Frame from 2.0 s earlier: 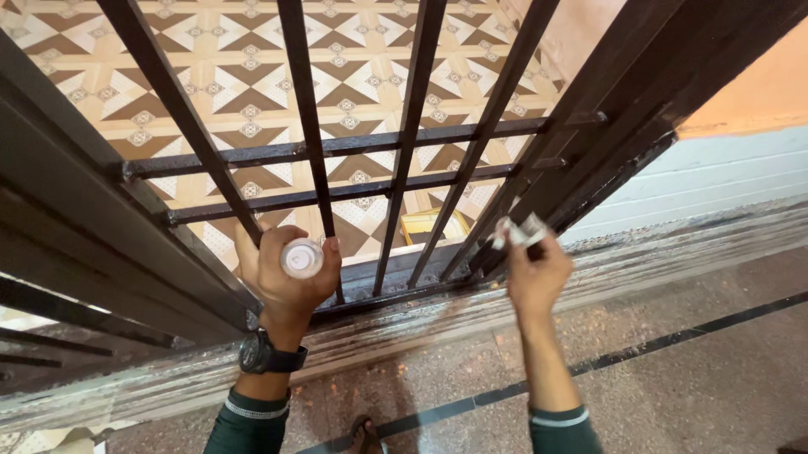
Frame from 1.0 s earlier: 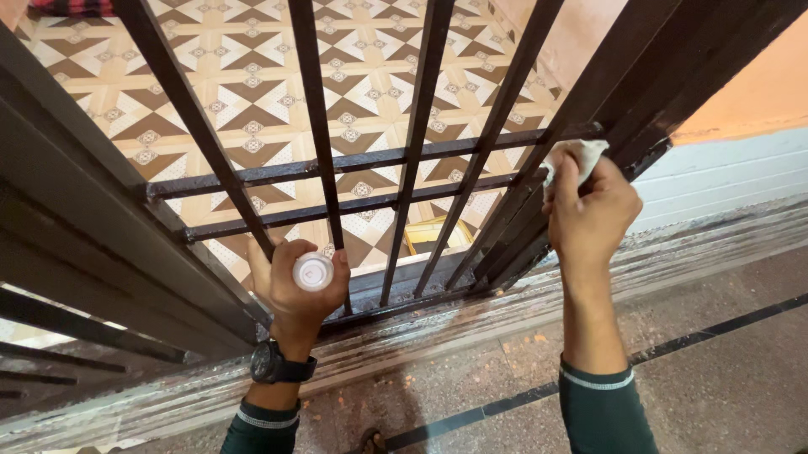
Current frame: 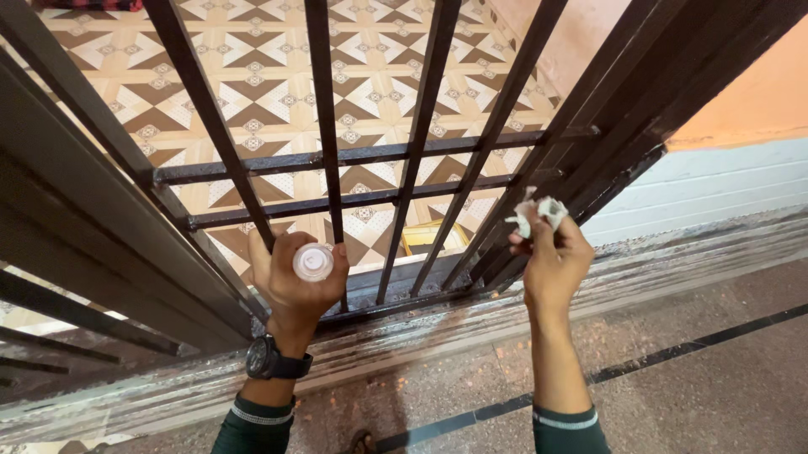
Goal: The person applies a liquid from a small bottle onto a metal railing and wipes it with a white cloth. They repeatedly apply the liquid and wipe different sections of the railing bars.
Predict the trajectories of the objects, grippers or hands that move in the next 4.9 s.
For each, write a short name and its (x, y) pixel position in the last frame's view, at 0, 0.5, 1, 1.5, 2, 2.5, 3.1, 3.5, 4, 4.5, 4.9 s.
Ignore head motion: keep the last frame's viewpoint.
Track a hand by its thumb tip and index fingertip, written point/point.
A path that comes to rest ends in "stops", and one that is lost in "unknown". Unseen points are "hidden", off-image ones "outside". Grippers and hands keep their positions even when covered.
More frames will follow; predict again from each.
white cloth: (537, 214) (537, 169) (543, 164) (497, 221) (493, 223) (453, 267) (493, 222) (501, 206) (455, 267) (457, 297) (467, 233)
right hand: (540, 213)/(530, 202) (530, 173)/(524, 159) (527, 160)/(527, 156) (487, 220)/(491, 208) (484, 219)/(478, 219) (451, 271)/(455, 260) (483, 224)/(477, 222) (499, 213)/(488, 203) (451, 268)/(451, 261) (456, 303)/(453, 290) (459, 240)/(445, 232)

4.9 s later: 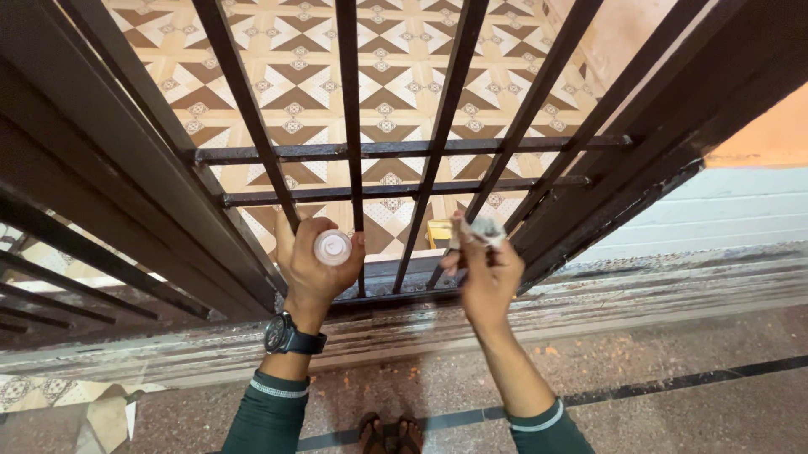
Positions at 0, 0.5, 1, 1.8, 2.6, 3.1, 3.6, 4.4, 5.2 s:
white cloth: (481, 232) (492, 249) (495, 250) (471, 275) (477, 251) (486, 212) (461, 247) (434, 286) (428, 279)
right hand: (472, 238)/(459, 228) (498, 255)/(481, 222) (497, 259)/(492, 248) (479, 270)/(461, 264) (466, 246)/(466, 235) (444, 203)/(456, 229) (427, 238)/(446, 258) (416, 294)/(432, 268) (432, 284)/(434, 273)

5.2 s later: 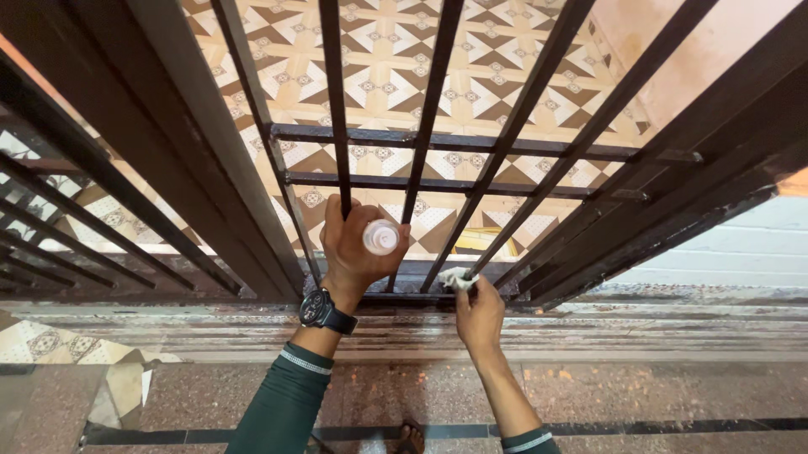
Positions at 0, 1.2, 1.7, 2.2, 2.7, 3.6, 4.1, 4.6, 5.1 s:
white cloth: (457, 279) (467, 266) (452, 282) (456, 281) (503, 230) (465, 270) (452, 282) (499, 234) (488, 244)
right hand: (460, 285)/(464, 273) (475, 259)/(477, 258) (461, 279)/(461, 272) (455, 281)/(462, 274) (507, 219)/(505, 220) (470, 262)/(470, 264) (453, 280)/(459, 276) (497, 233)/(498, 232) (489, 235)/(488, 242)

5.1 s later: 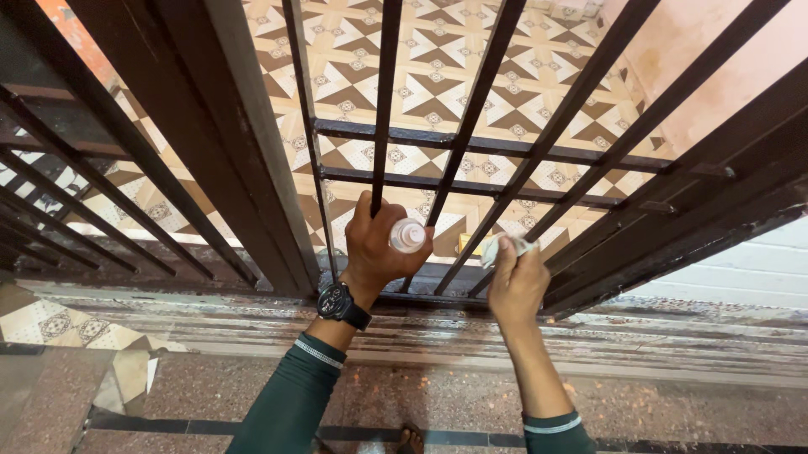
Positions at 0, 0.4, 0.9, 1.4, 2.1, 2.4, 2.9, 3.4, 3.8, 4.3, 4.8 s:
white cloth: (505, 247) (473, 279) (467, 285) (526, 226) (475, 280) (478, 274) (527, 223) (496, 259) (470, 282) (478, 297) (499, 257)
right hand: (506, 238)/(505, 245) (478, 271)/(478, 276) (470, 281)/(474, 280) (532, 219)/(534, 224) (478, 274)/(481, 274) (481, 270)/(482, 273) (537, 208)/(538, 213) (503, 250)/(504, 253) (476, 275)/(480, 275) (484, 300)/(481, 288) (504, 260)/(499, 240)

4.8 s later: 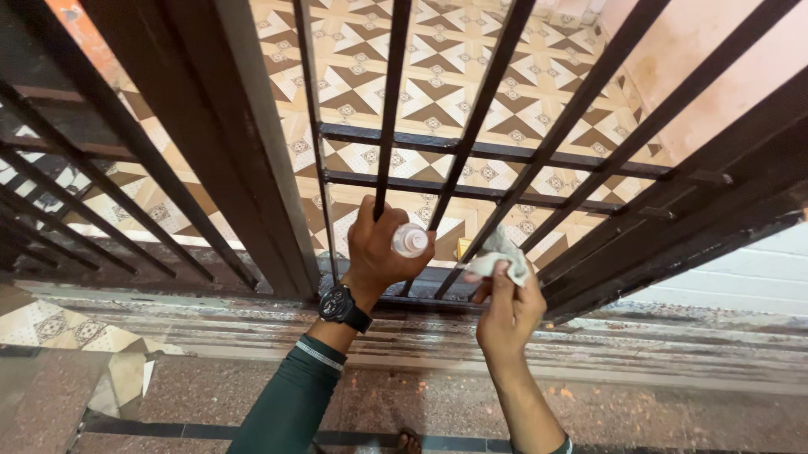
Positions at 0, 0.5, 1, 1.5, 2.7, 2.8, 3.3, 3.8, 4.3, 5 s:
small clear plastic bottle: (409, 241) (409, 240) (410, 240) (410, 240) (409, 241) (409, 240) (408, 242) (407, 243) (374, 273) (349, 230)
white cloth: (500, 259) (486, 219) (469, 244) (435, 285) (477, 227) (471, 234) (433, 289) (433, 289) (443, 280) (449, 276)
left hand: (430, 233)/(405, 222) (429, 233)/(403, 222) (430, 233)/(403, 222) (428, 232)/(402, 219) (429, 233)/(404, 222) (429, 232)/(404, 220) (429, 234)/(404, 223) (424, 238)/(401, 221) (401, 260)/(371, 245) (379, 221)/(344, 204)
right hand: (506, 262)/(501, 241) (489, 207)/(481, 214) (468, 234)/(467, 242) (436, 277)/(438, 278) (478, 216)/(476, 224) (471, 226)/(470, 232) (435, 282)/(434, 284) (428, 293)/(441, 298) (439, 288)/(441, 276) (480, 268)/(457, 265)

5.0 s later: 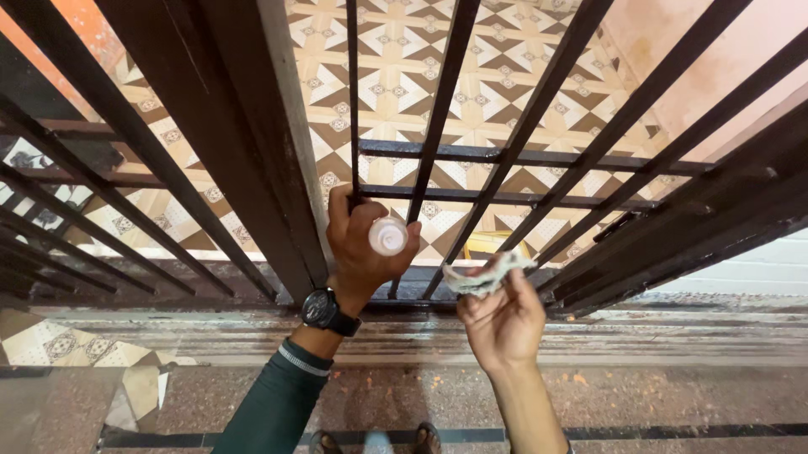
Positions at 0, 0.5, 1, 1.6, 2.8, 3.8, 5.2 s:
white cloth: (486, 274) (478, 279) (518, 270) (483, 267) (461, 208) (420, 285) (421, 275)
right hand: (517, 264)/(493, 263) (494, 285)/(474, 259) (507, 263)/(512, 250) (474, 255)/(465, 255) (462, 210)/(453, 208) (420, 284)/(421, 276) (422, 276)/(424, 271)

